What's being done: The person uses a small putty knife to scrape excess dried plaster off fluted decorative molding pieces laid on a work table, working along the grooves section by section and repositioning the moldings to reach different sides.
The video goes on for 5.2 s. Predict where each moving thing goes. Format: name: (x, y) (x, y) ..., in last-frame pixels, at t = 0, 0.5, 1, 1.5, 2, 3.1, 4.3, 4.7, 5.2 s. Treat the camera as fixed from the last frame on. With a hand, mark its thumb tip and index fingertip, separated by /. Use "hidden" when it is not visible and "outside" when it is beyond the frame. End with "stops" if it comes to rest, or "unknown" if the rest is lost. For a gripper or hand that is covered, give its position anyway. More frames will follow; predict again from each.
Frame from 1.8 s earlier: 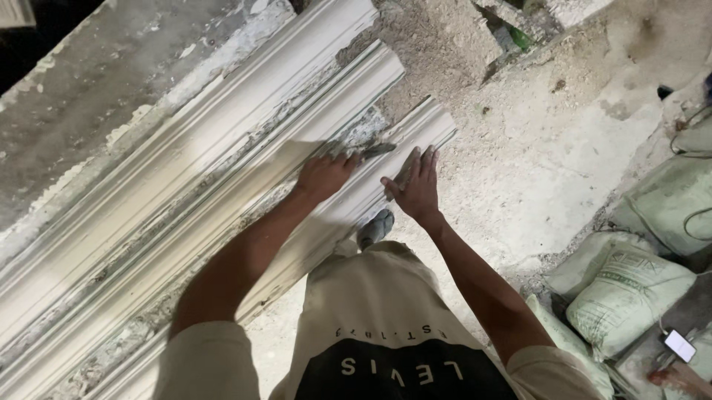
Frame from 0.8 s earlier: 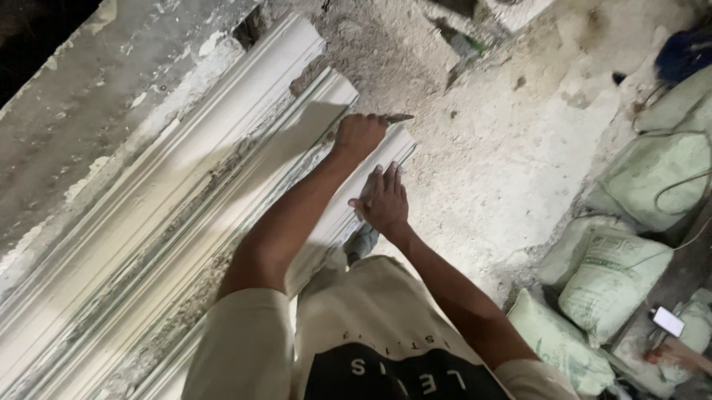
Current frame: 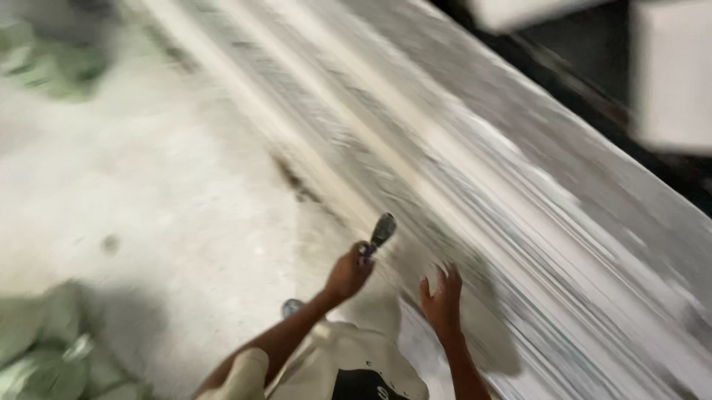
small putty knife: (377, 237) (189, 233) (168, 170) (159, 104) (127, 44) outside (141, 0) outside (131, 53)
left hand: (373, 261)/(365, 244) (192, 250)/(191, 252) (168, 177)/(177, 184) (162, 113)/(168, 120) (129, 51)/(127, 51) (163, 20)/(144, 9) (143, 9)/(145, 10) outside (131, 58)/(128, 59)
right hand: (421, 275)/(435, 260) (247, 210)/(246, 201) (221, 131)/(220, 126) (205, 80)/(213, 86) (175, 11)/(174, 9) (170, 22)/(172, 5) (170, 23)/(172, 7) (168, 20)/(169, 4) (174, 26)/(174, 8)

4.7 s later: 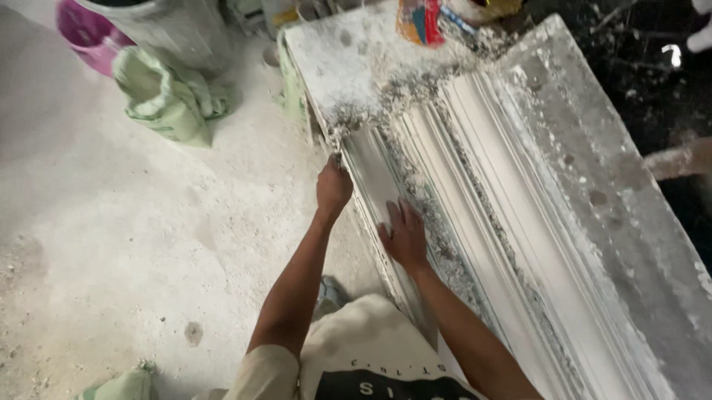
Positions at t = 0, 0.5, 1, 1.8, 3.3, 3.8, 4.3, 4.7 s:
small putty knife: (336, 158) (316, 237) (329, 169) (350, 165) (375, 225) (399, 268) (411, 293) (419, 322)
left hand: (346, 169)/(343, 155) (316, 251)/(310, 242) (316, 173)/(325, 161) (328, 153)/(338, 160) (353, 215)/(364, 221) (378, 257)/(389, 263) (391, 281)/(400, 286) (398, 309)/(404, 313)
right hand: (382, 224)/(391, 202) (384, 228)/(393, 205) (397, 257)/(410, 243) (417, 350)/(445, 360) (411, 350)/(444, 351) (411, 364)/(437, 364) outside outside

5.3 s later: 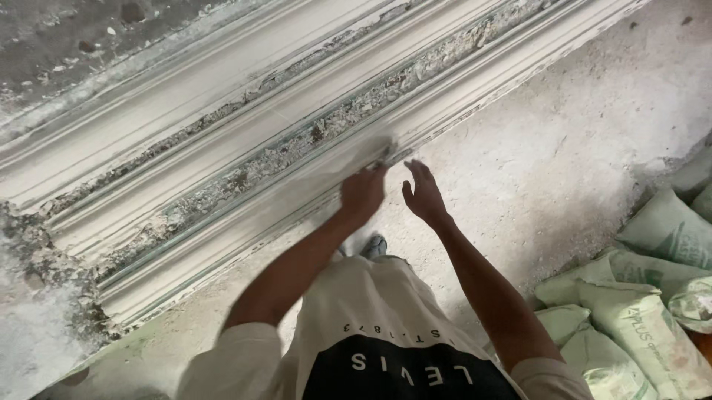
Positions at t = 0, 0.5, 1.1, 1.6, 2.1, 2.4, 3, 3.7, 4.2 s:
small putty knife: (383, 157) (294, 220) (322, 275) (293, 245) (296, 224) (292, 242) (308, 223) (294, 226) (313, 195)
left hand: (377, 176)/(383, 169) (297, 243)/(278, 225) (343, 272)/(330, 278) (296, 234)/(299, 232) (303, 212)/(306, 215) (310, 242)/(315, 241) (320, 221)/(320, 219) (301, 256)/(290, 246) (298, 221)/(305, 211)
right hand: (403, 179)/(404, 156) (339, 217)/(356, 220) (299, 203)/(284, 208) (289, 181)/(272, 178) (290, 181)/(273, 177) (290, 181)/(273, 177) (292, 181)/(275, 177) (333, 175)/(322, 170) (445, 167)/(440, 155)

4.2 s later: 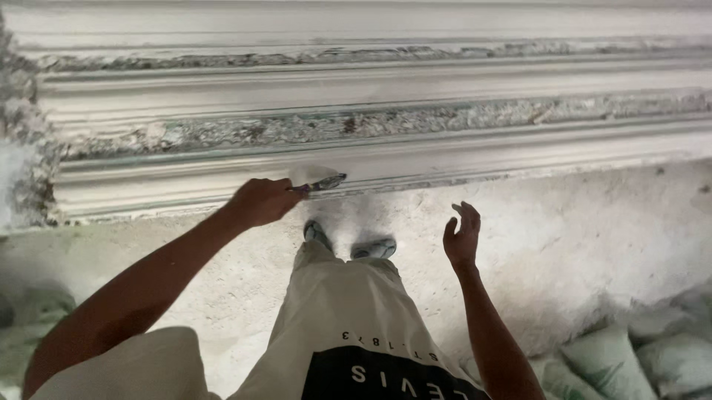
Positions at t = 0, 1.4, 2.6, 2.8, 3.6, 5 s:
small putty knife: (320, 184) (427, 173) (529, 170) (570, 168) (585, 158) (657, 161)
left hand: (294, 202)/(305, 195) (405, 188)/(409, 183) (510, 190)/(517, 181) (556, 183)/(558, 179) (570, 174)/(567, 171) (645, 175)/(645, 171)
right hand: (453, 218)/(454, 204) (499, 210)/(504, 198) (579, 208)/(583, 199) (587, 192)/(591, 182) (672, 163)/(711, 145) (690, 165)/outside

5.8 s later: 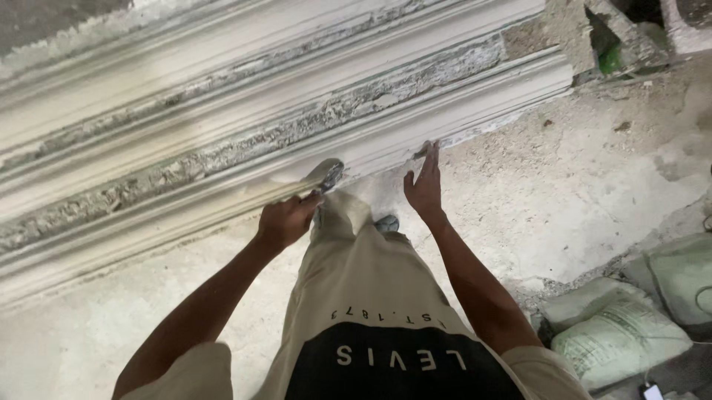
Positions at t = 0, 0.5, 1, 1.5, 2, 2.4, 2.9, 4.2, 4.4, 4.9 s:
small putty knife: (327, 182) (353, 174) (376, 167) (400, 155) (408, 148) (428, 142) (460, 133) (582, 93) (521, 139) (323, 181)
left hand: (309, 209)/(315, 199) (344, 197)/(353, 186) (361, 192)/(373, 181) (387, 174)/(394, 171) (398, 170)/(408, 162) (419, 158)/(427, 150) (447, 154)/(454, 145) (570, 113)/(571, 111) (496, 159)/(519, 140) (340, 207)/(319, 194)
right hand: (408, 165)/(434, 131) (416, 169)/(435, 131) (423, 168)/(435, 128) (424, 167)/(436, 126) (431, 170)/(444, 137) (423, 173)/(437, 149) (436, 165)/(436, 159) (520, 147)/(519, 138) (521, 158)/(521, 148) (411, 190)/(394, 187)

